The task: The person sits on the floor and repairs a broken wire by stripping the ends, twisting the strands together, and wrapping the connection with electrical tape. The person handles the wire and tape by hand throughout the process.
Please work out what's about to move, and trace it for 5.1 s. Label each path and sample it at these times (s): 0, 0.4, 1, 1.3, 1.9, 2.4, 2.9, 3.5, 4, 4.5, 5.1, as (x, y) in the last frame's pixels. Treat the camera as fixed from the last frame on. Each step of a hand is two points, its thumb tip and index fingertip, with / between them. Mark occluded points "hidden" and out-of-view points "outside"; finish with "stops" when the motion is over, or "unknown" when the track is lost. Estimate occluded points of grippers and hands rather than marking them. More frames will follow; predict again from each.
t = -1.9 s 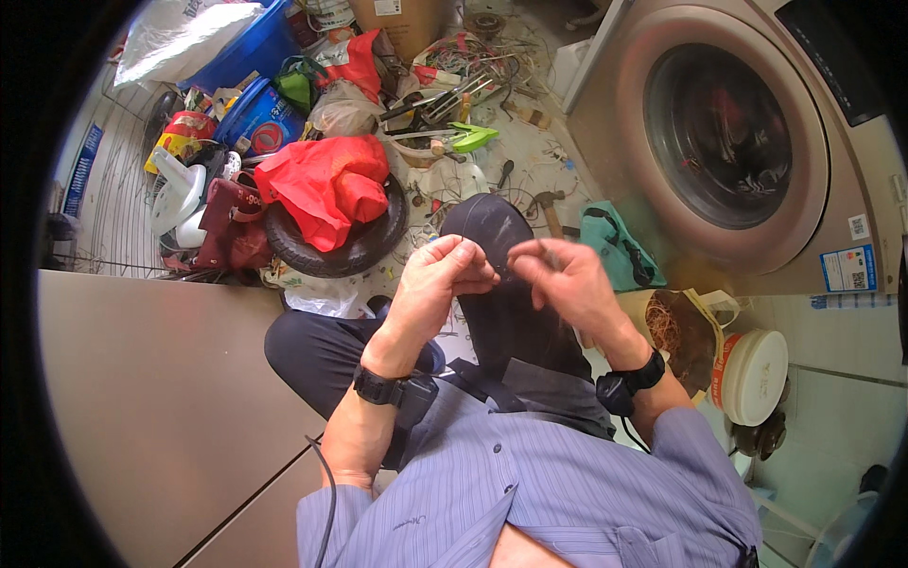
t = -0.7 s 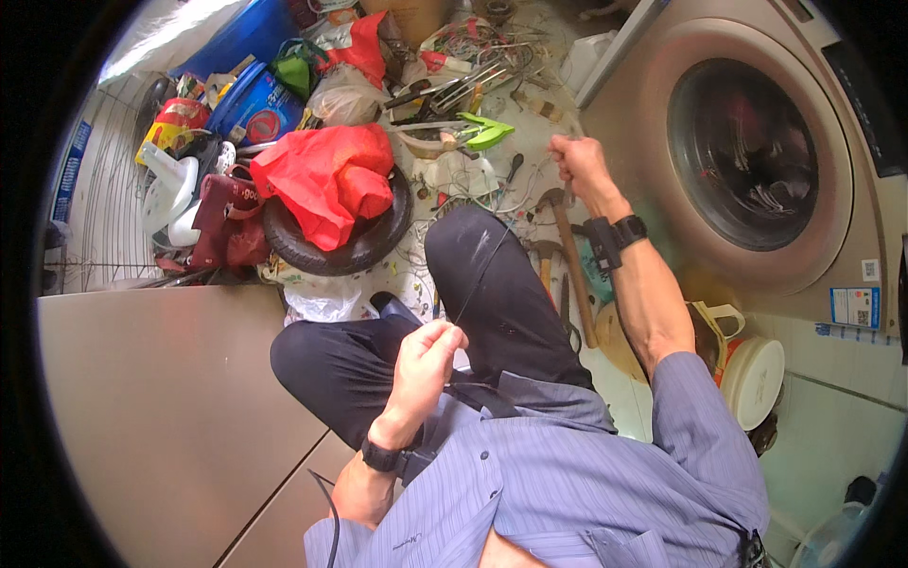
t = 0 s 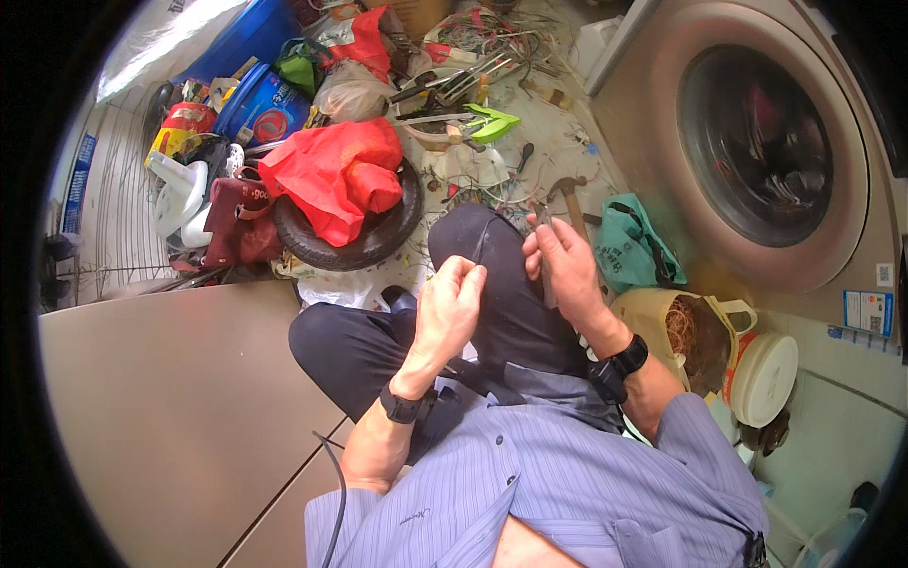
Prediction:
metal utility knife: (546, 256) (516, 259) (507, 260) (503, 258) (505, 266) (508, 259) (509, 262) (516, 255) (519, 257) (521, 255) (530, 252)
thin dark wire: (485, 241) (491, 262) (491, 263) (487, 262) (492, 267) (494, 265) (492, 269) (497, 271) (496, 278) (492, 289) (489, 305)
left hand: (480, 269)/(475, 279) (492, 270)/(483, 276) (489, 267)/(488, 272) (486, 269)/(485, 274) (488, 273)/(489, 277) (490, 273)/(491, 276) (488, 279)/(489, 282) (491, 286)/(492, 288) (488, 296)/(486, 297) (476, 327)/(475, 326) (462, 363)/(462, 361)
right hand: (538, 230)/(525, 229) (513, 267)/(513, 239) (508, 273)/(505, 243) (504, 270)/(500, 242) (513, 275)/(503, 247) (512, 269)/(505, 242) (513, 275)/(507, 247) (517, 267)/(515, 239) (519, 269)/(517, 240) (524, 267)/(521, 240) (531, 265)/(530, 236)

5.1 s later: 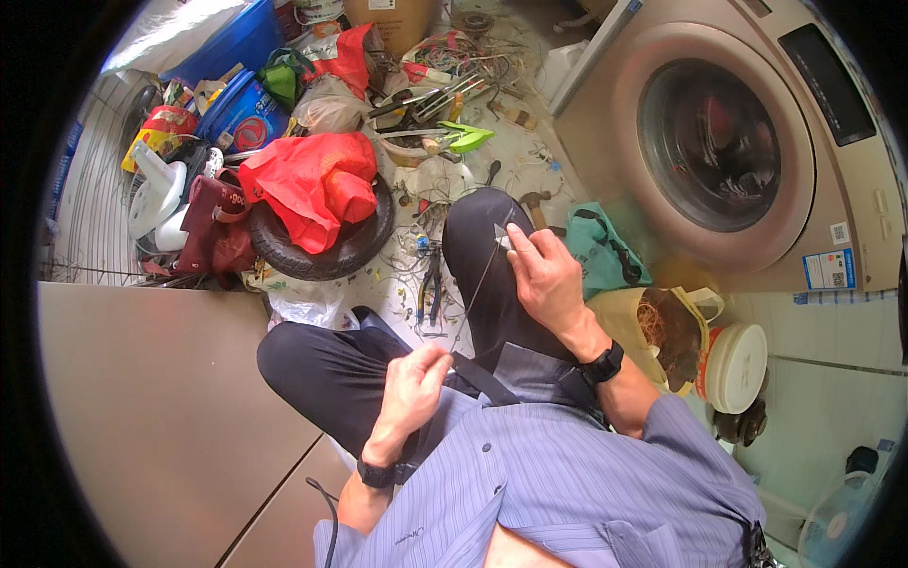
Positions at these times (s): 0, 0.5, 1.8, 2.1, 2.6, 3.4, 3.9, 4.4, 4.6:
metal utility knife: (511, 246) (514, 245) (520, 239) (529, 245) (585, 281) (487, 253) (540, 247) (534, 195) (529, 231)
thin dark wire: (472, 300) (473, 315) (462, 321) (426, 415) (421, 343) (428, 263) (507, 264) (496, 249) (498, 245)
left hand: (448, 358)/(447, 357) (446, 392)/(444, 391) (420, 430)/(416, 431) (417, 391)/(414, 392) (420, 363)/(419, 362) (398, 281)/(392, 254) (502, 277)/(502, 276) (491, 266)/(496, 277) (492, 268)/(495, 278)
right hand: (512, 259)/(511, 230) (516, 259)/(516, 230) (520, 252)/(523, 226) (532, 256)/(531, 231) (564, 299)/(551, 299) (457, 279)/(460, 281) (517, 237)/(511, 243) (526, 193)/(524, 196) (523, 242)/(526, 216)

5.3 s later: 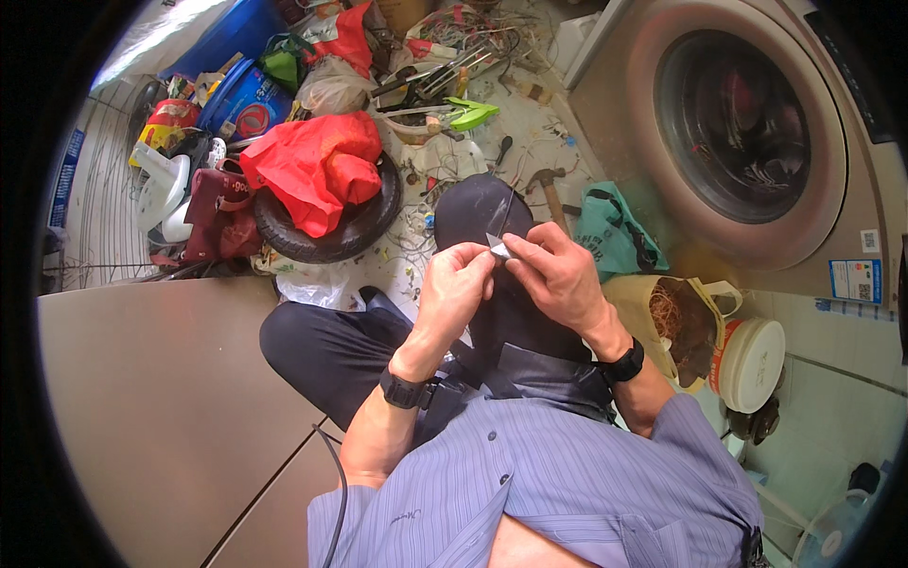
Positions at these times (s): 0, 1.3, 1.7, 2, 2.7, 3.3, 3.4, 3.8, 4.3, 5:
metal utility knife: (509, 253) (514, 247) (518, 245) (527, 237) (523, 246) (517, 247) (519, 247) (524, 247) (520, 250) (529, 245)
thin dark wire: (501, 239) (497, 253) (497, 264) (502, 267) (498, 246) (497, 249) (499, 250) (503, 249) (501, 257) (499, 276)
left hand: (491, 256)/(498, 262) (489, 268)/(497, 274) (487, 292)/(494, 297) (487, 303)/(493, 309) (493, 257)/(496, 268) (494, 257)/(493, 259) (494, 258)/(493, 260) (499, 257)/(498, 261) (496, 266)/(497, 271) (481, 311)/(481, 316)
right hand: (513, 264)/(511, 238) (515, 261)/(516, 234) (519, 260)/(521, 231) (529, 251)/(528, 225) (524, 259)/(526, 231) (521, 261)/(520, 234) (521, 262)/(521, 236) (525, 261)/(526, 234) (523, 263)/(525, 236) (529, 259)/(533, 232)

